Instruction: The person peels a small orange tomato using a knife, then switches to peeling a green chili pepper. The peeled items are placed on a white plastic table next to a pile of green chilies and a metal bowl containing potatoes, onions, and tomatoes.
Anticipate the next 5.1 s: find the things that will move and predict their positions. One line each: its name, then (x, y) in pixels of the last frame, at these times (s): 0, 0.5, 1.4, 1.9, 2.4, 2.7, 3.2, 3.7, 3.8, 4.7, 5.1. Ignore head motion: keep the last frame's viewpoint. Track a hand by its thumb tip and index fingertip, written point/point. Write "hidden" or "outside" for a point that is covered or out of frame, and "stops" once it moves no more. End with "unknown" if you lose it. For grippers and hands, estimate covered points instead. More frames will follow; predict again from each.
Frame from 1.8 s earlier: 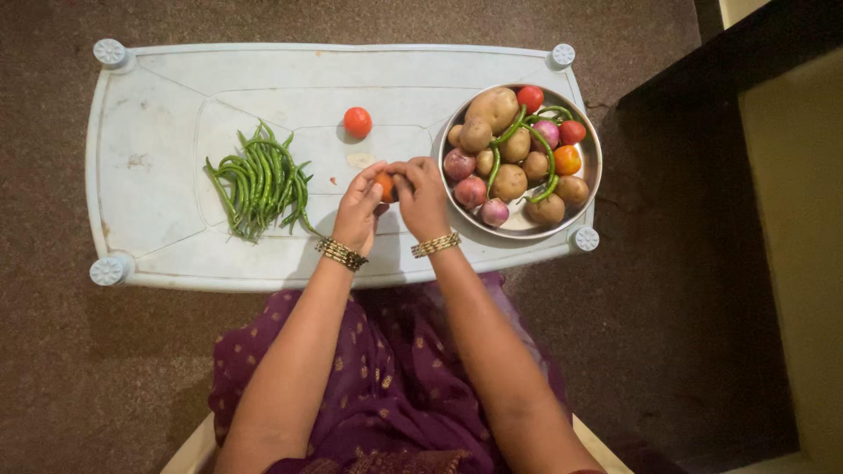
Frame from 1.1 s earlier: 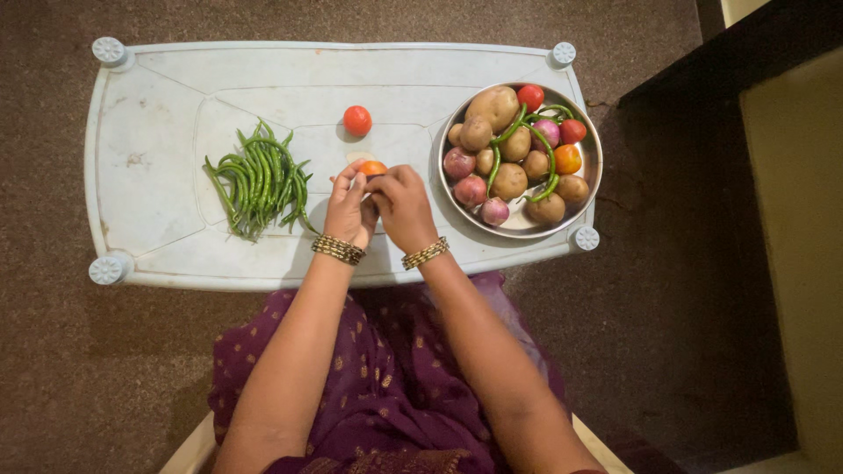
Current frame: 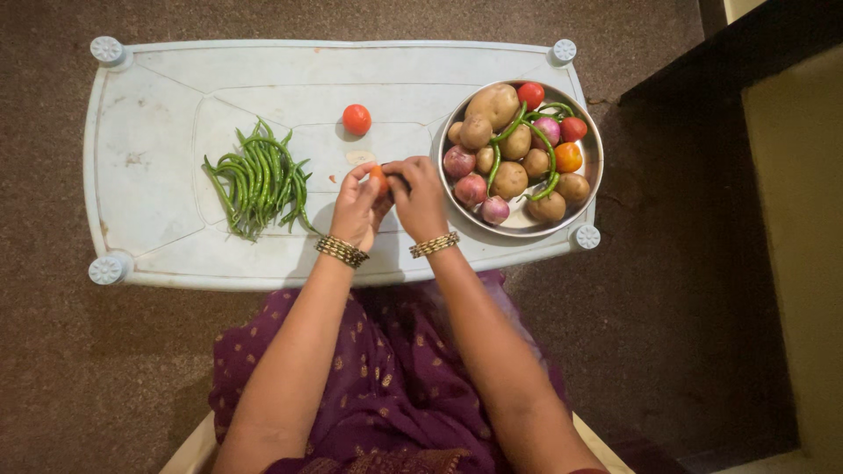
small orange tomato: (378, 179) (373, 167) (374, 166) (374, 170) (397, 183) (386, 178) (373, 167) (395, 185) (394, 183) (376, 169) (392, 184)
small black peeling tool: (389, 178) (371, 176) (376, 172) (381, 174) (409, 177) (398, 169) (377, 178) (405, 174) (404, 173) (381, 174) (404, 177)
left hand: (375, 178)/(373, 166) (362, 174)/(361, 164) (360, 174)/(364, 171) (363, 175)/(364, 167) (390, 189)/(388, 169) (383, 184)/(382, 163) (365, 177)/(365, 160) (396, 200)/(385, 160) (396, 197)/(390, 161) (365, 177)/(373, 163) (397, 194)/(391, 170)
right hand: (391, 178)/(389, 170) (379, 187)/(374, 180) (378, 188)/(375, 179) (387, 181)/(382, 173) (412, 167)/(403, 164) (401, 171)/(399, 159) (384, 188)/(377, 179) (410, 169)/(402, 164) (409, 169)/(402, 165) (384, 189)/(378, 181) (408, 171)/(402, 165)

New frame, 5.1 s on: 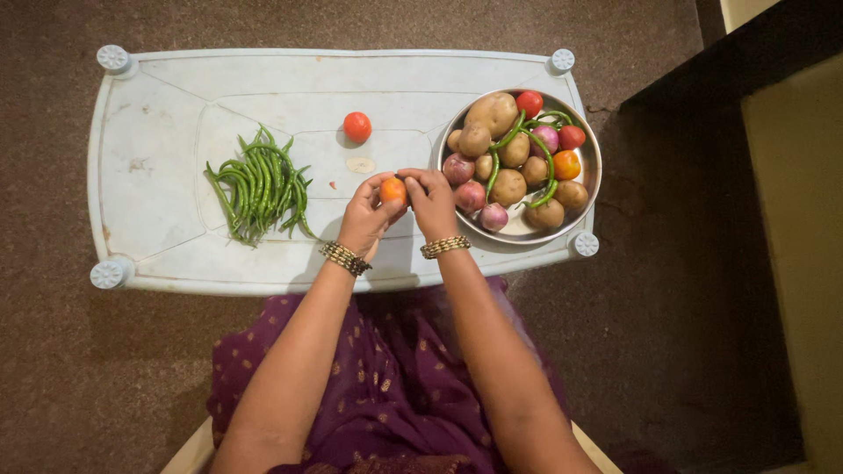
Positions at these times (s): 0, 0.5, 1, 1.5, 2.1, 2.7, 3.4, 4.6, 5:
small orange tomato: (393, 191) (370, 181) (365, 176) (370, 193) (373, 178) (380, 177) (371, 167) stops
small black peeling tool: (404, 184) (393, 190) (372, 191) (390, 191) (392, 173) (397, 174) (376, 175) (377, 170) (380, 167)
left hand: (397, 201)/(391, 178) (367, 185)/(365, 172) (353, 181)/(355, 172) (358, 194)/(361, 183) (365, 178)/(366, 165) (382, 183)/(376, 167) (359, 175)/(359, 164) (362, 174)/(365, 165) (366, 171)/(367, 159)
right hand: (408, 178)/(402, 172) (386, 194)/(388, 181) (373, 199)/(371, 188) (386, 187)/(382, 177) (391, 179)/(390, 164) (398, 175)/(395, 163) (376, 186)/(376, 176) (377, 186)/(374, 179) (382, 180)/(379, 174)

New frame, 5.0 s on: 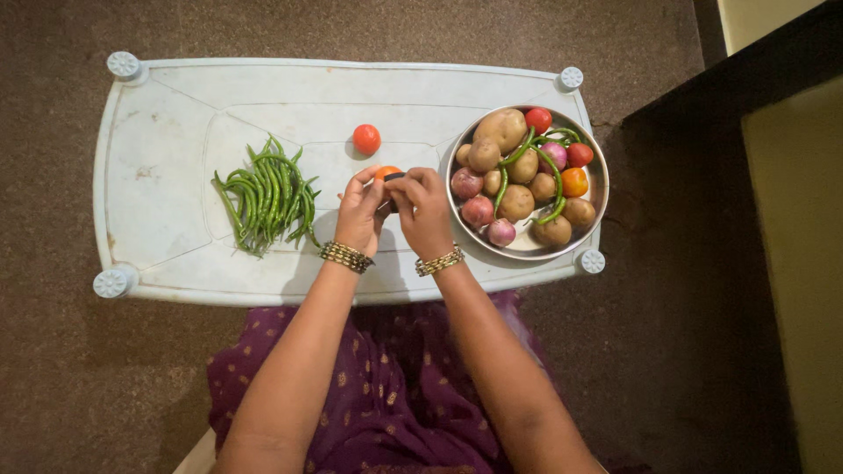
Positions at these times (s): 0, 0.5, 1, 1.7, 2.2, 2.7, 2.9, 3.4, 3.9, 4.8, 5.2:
small orange tomato: (386, 172) (406, 191) (385, 176) (406, 187) (382, 174) (385, 183) (399, 190) (389, 187) (380, 179) (406, 194) (381, 183)
small black peeling tool: (393, 178) (422, 192) (390, 184) (421, 195) (390, 184) (398, 184) (413, 189) (401, 185) (381, 198) (420, 194) (393, 181)
left hand: (377, 180)/(378, 169) (403, 196)/(401, 171) (372, 182)/(372, 173) (396, 194)/(392, 175) (376, 183)/(374, 169) (380, 188)/(376, 174) (395, 195)/(390, 174) (388, 191)/(384, 174) (367, 183)/(365, 173) (399, 200)/(398, 177) (380, 190)/(375, 180)
right hand: (393, 191)/(391, 184) (422, 177)/(414, 174) (390, 199)/(388, 192) (421, 183)/(415, 176) (397, 194)/(393, 178) (405, 189)/(399, 176) (419, 182)/(413, 172) (406, 187)/(404, 176) (386, 207)/(381, 199) (421, 180)/(412, 176) (399, 193)/(396, 183)

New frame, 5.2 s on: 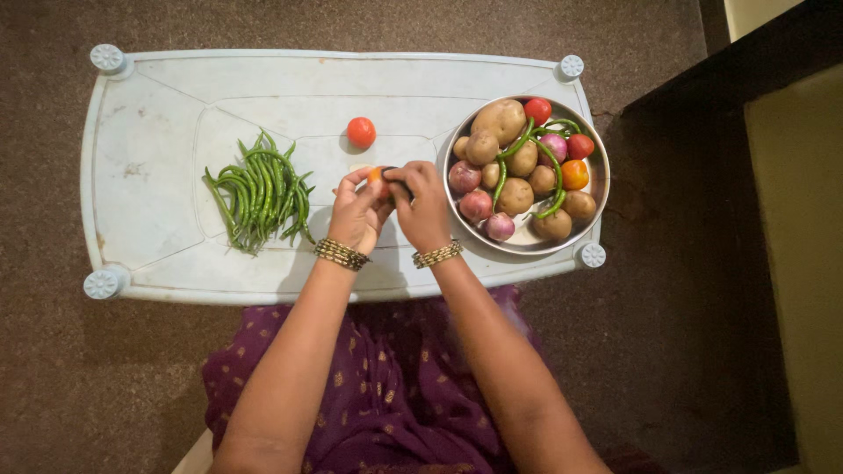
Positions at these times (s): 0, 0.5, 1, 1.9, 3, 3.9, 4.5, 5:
small orange tomato: (375, 175) (376, 171) (393, 185) (372, 171) (381, 183) (392, 190) (379, 182) (370, 172)
small black peeling tool: (387, 172) (384, 174) (408, 184) (380, 192) (392, 178) (403, 182) (390, 179) (377, 183)
left hand: (375, 183)/(369, 172) (368, 177)/(362, 168) (393, 192)/(386, 169) (361, 174)/(357, 165) (376, 182)/(378, 170) (393, 192)/(390, 175) (373, 183)/(373, 172) (360, 178)/(359, 167)
right hand: (394, 186)/(390, 175) (388, 190)/(384, 179) (410, 175)/(405, 167) (380, 197)/(378, 183) (396, 184)/(393, 173) (406, 177)/(402, 172) (395, 183)/(392, 173) (382, 198)/(376, 190)

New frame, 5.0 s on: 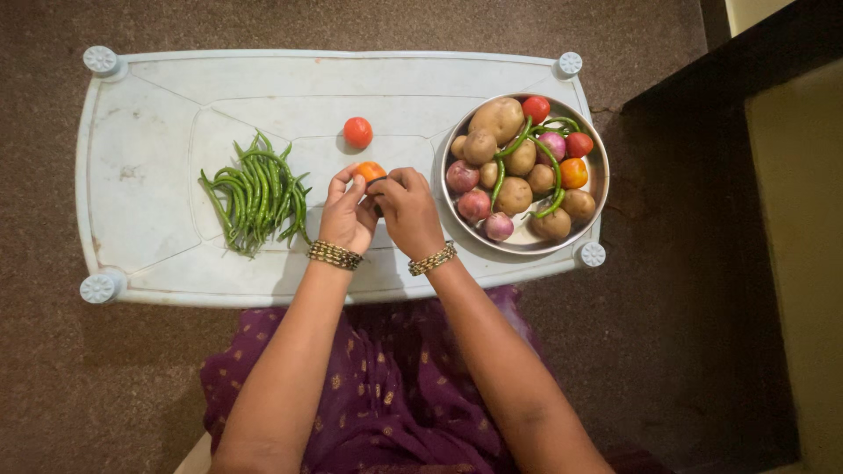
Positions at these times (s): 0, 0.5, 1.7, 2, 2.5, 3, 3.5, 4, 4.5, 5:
small orange tomato: (369, 172) (392, 190) (371, 179) (395, 189) (377, 181) (371, 172) (397, 188) (375, 171) (371, 171) (394, 189)
small black peeling tool: (375, 183) (402, 182) (388, 183) (410, 186) (389, 180) (375, 185) (413, 189) (379, 182) (378, 178) (409, 182)
left hand: (358, 178)/(357, 168) (392, 192)/(389, 175) (366, 178)/(364, 170) (388, 189)/(390, 175) (370, 179)/(375, 170) (358, 174)/(366, 162) (388, 190)/(391, 170) (362, 178)/(366, 171) (363, 180)/(359, 170) (387, 195)/(387, 173)
right hand: (380, 198)/(374, 190) (406, 177)/(401, 171) (392, 187)/(391, 178) (411, 174)/(405, 168) (395, 186)/(393, 175) (383, 194)/(379, 180) (414, 175)/(405, 171) (383, 192)/(381, 182) (380, 192)/(375, 184) (411, 172)/(403, 168)

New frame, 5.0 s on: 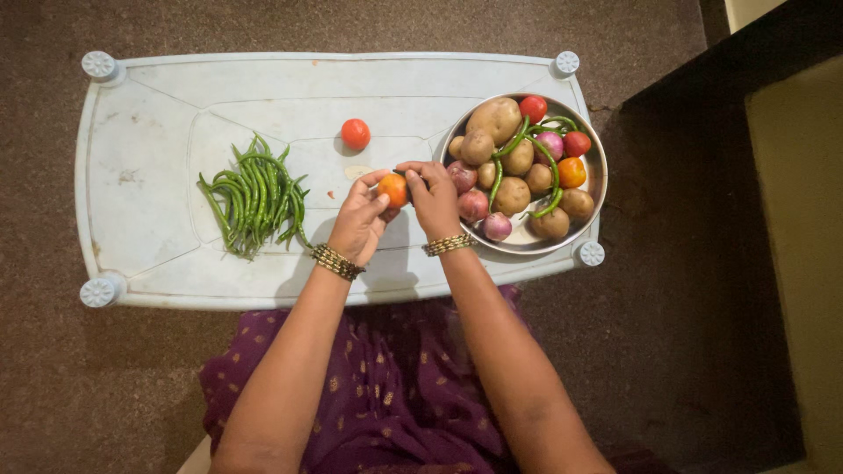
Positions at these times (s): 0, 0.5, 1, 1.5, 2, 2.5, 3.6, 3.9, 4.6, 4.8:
small orange tomato: (393, 190) (375, 182) (363, 178) (391, 193) (367, 179) (370, 178) (372, 189) (368, 179) (394, 195) (390, 194)
small black peeling tool: (407, 183) (383, 176) (372, 187) (403, 185) (368, 189) (373, 183) (390, 188) (370, 192) (406, 185) (402, 178)
left hand: (385, 196)/(385, 174) (368, 186)/(368, 175) (349, 179)/(356, 169) (382, 190)/(387, 176) (351, 180)/(366, 169) (357, 184)/(364, 171) (369, 186)/(369, 177) (354, 181)/(358, 178) (390, 196)/(392, 181) (387, 194)/(389, 180)
right hand: (409, 172)/(401, 169) (387, 188)/(385, 179) (377, 198)/(373, 192) (404, 179)/(398, 172) (369, 204)/(367, 199) (374, 198)/(368, 191) (388, 188)/(387, 180) (372, 205)/(371, 198) (408, 181)/(402, 175) (406, 179)/(400, 166)

